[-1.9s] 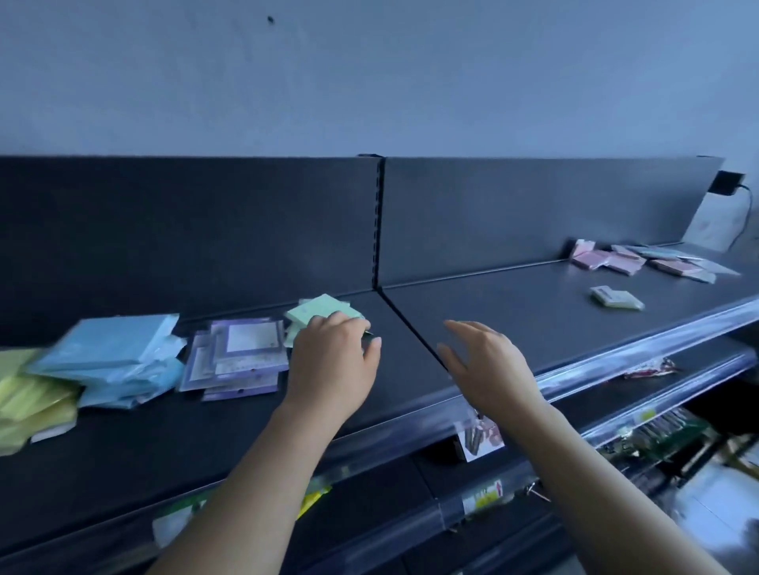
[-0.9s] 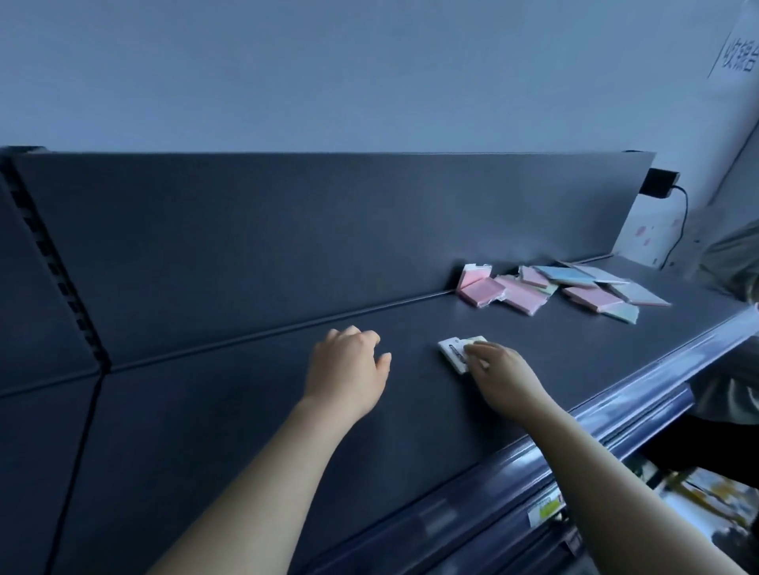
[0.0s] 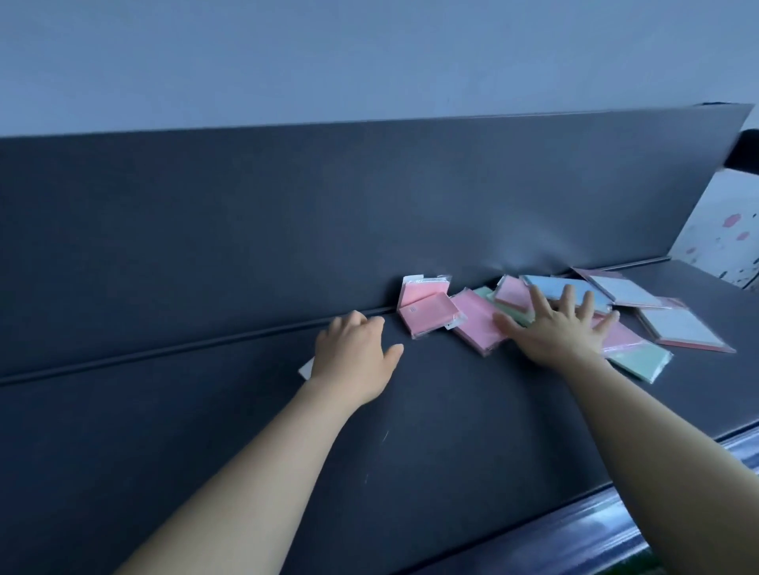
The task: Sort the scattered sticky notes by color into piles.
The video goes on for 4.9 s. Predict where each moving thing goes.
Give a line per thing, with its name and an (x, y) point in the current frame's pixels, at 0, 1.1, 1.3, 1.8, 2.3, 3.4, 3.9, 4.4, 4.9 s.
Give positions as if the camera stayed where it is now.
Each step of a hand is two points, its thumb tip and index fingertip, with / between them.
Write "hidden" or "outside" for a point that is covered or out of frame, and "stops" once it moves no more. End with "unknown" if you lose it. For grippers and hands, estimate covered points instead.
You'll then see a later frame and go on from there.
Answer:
small bright pink sticky note pack: (428, 314) (377, 333) (401, 328) (401, 328) (148, 417) outside outside outside hidden
small dusty pink sticky note pack: (514, 293) (444, 312) (441, 301) (422, 317) (278, 356) (174, 373) (156, 364) outside hidden
large pink sticky note pack: (478, 320) (446, 354) (393, 347) (345, 374) (285, 408) (148, 424) stops
square pink sticky note pack: (614, 336) (523, 356) (534, 355) (505, 364) (363, 401) (222, 450) stops
green sticky note pack: (640, 360) (613, 363) (578, 367) (555, 392) (418, 432) hidden hidden (219, 503) (219, 503)
blue sticky note pack: (566, 292) (497, 304) (314, 349) stops
red-bordered white note pack: hidden (554, 323) (579, 306) (579, 306) (579, 306) (579, 306) hidden hidden hidden
red-bordered white note pack: (619, 288) (619, 288) (618, 287) (540, 303) (425, 330) (326, 358) (326, 358) hidden hidden
red-bordered white note pack: (681, 325) (681, 325) (692, 323) (614, 335) (488, 371) (395, 399) stops
small pink note pack with white header: (423, 289) (405, 290) (391, 293) (358, 290) stops
left hand: (398, 340)/(377, 325) (445, 326)/(429, 301) (483, 321)/(456, 289) (461, 338)/(431, 297) (290, 364)/(266, 325) (89, 451)/(54, 416) outside outside unknown
right hand: (495, 313)/(533, 287) (518, 312)/(529, 288) (574, 299)/(597, 282) (509, 326)/(523, 309) (376, 360)/(407, 337) (164, 369)/(185, 360) (155, 376)/(166, 327) outside outside

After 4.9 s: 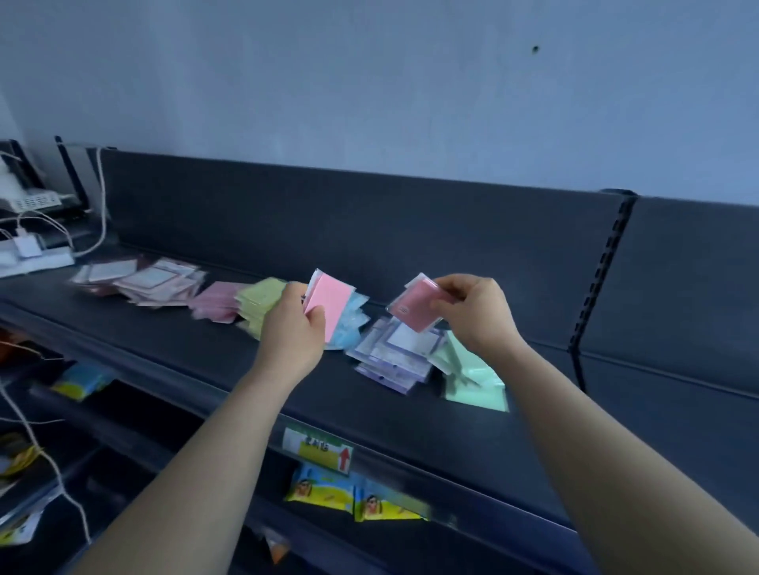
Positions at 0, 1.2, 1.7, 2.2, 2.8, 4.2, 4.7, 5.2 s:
small bright pink sticky note pack: (328, 303) (220, 287) hidden hidden hidden hidden hidden hidden
small dusty pink sticky note pack: (419, 303) (230, 261) (222, 284) stops
left hand: (311, 304)/(311, 299) (197, 266)/(204, 269) (195, 269)/(201, 263) (265, 280)/(274, 267) (498, 376)/(505, 362) outside outside outside
right hand: (442, 303)/(424, 292) (249, 264)/(251, 256) (241, 271)/(255, 267) (303, 289)/(320, 277) (568, 411)/(588, 390) outside outside outside

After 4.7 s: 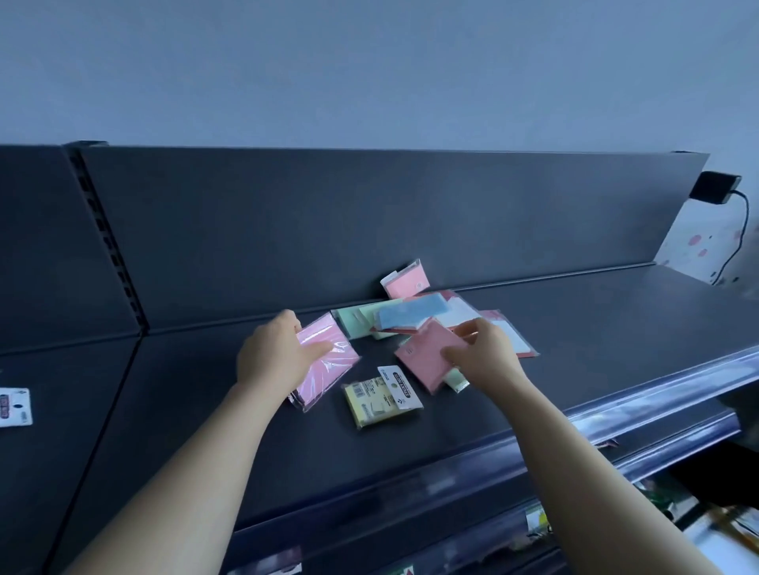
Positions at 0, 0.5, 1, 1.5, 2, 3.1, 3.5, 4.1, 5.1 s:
large pink sticky note pack: (323, 359) (276, 365) outside hidden hidden outside hidden hidden hidden
square pink sticky note pack: (432, 353) (397, 334) outside outside outside outside outside stops
left hand: (332, 338)/(297, 332) (251, 340)/(258, 340) outside unknown
right hand: (448, 353)/(455, 335) (428, 312)/(420, 292) (88, 332)/(80, 310) outside outside outside outside outside (346, 389)/(367, 362)

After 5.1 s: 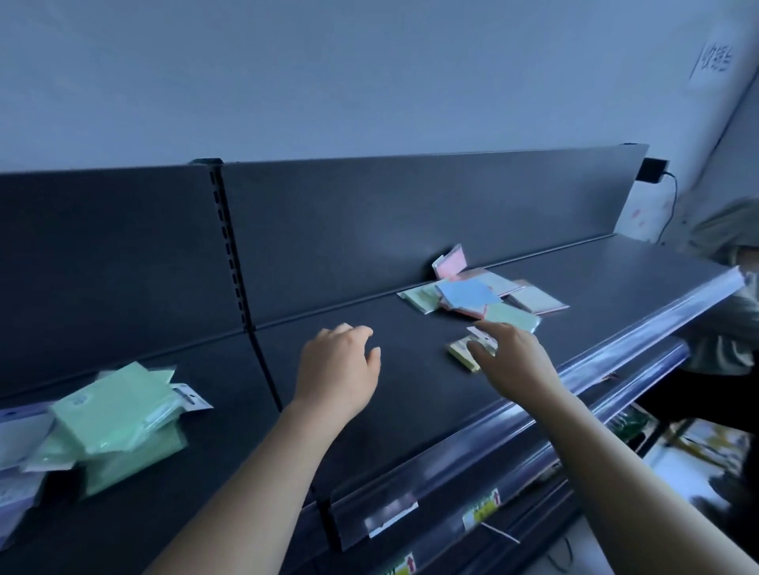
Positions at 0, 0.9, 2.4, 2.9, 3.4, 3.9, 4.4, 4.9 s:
green sticky note pack: (419, 299) (419, 299) (375, 300) (131, 373) (92, 423) hidden hidden hidden
green sticky note pack: (512, 317) (507, 316) (458, 281) (283, 315) (119, 379) (129, 390) stops
red-bordered white note pack: hidden (475, 324) (475, 324) (475, 324) (475, 324) (475, 324) (475, 324) (489, 314)
left hand: (375, 339)/(370, 322) (423, 313)/(412, 308) (372, 313)/(359, 294) (82, 394)/(86, 370) (2, 419)/outside (81, 379)/(79, 362) (386, 312)/(373, 307) (459, 315)/(430, 318)
right hand: (472, 341)/(474, 322) (515, 324)/(521, 334) (469, 288)/(469, 254) (305, 315)/(307, 276) (132, 383)/(152, 355) (203, 359)/(219, 326) (467, 309)/(460, 296) (491, 316)/(492, 316)

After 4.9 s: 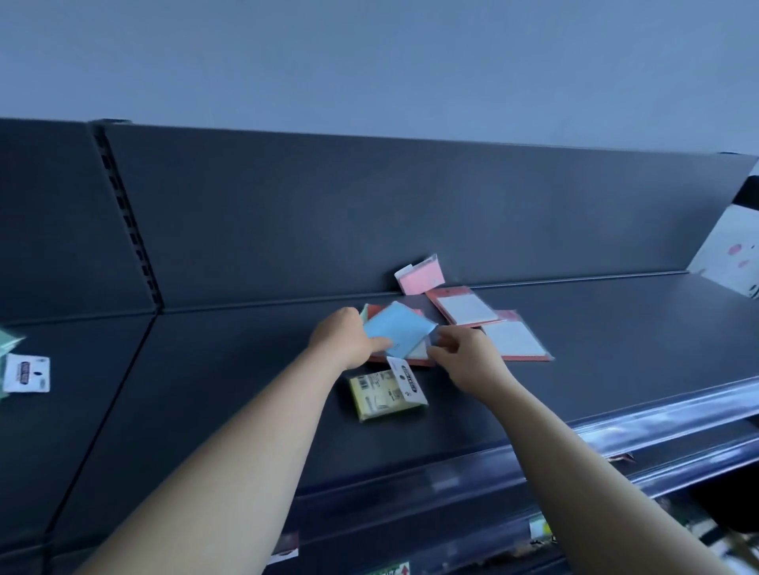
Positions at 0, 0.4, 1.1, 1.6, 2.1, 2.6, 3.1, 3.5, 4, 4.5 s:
blue sticky note pack: (397, 328) (337, 317) (109, 334) outside outside outside stops
red-bordered white note pack: (415, 347) (389, 332) (223, 281) outside outside outside outside hidden hidden hidden
left hand: (391, 340)/(359, 336) (324, 335)/(311, 324) (78, 360)/(61, 346) outside outside outside outside unknown
right hand: (431, 349)/(434, 349) (391, 343)/(417, 339) (252, 300)/(261, 286) outside outside outside outside outside outside outside

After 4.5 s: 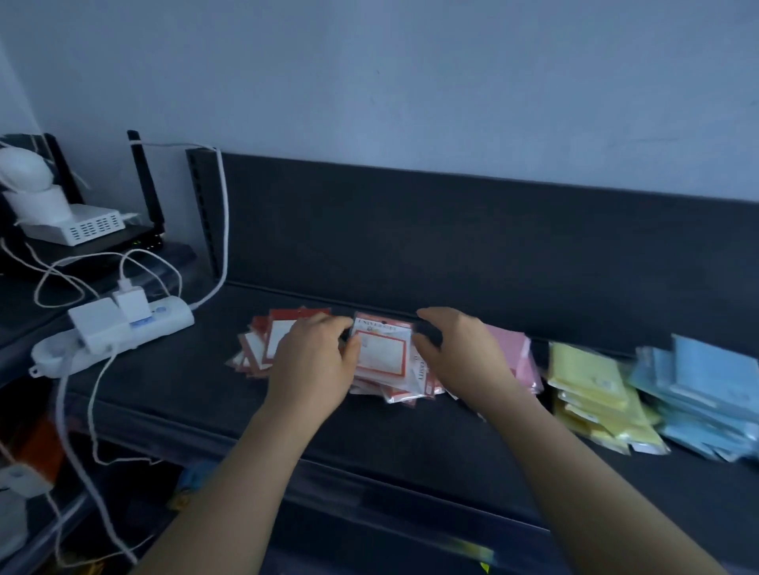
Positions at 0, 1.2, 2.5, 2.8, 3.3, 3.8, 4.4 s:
left hand: (355, 330)/(352, 320) outside outside outside outside outside outside
right hand: (421, 331)/(425, 318) outside outside outside outside outside outside

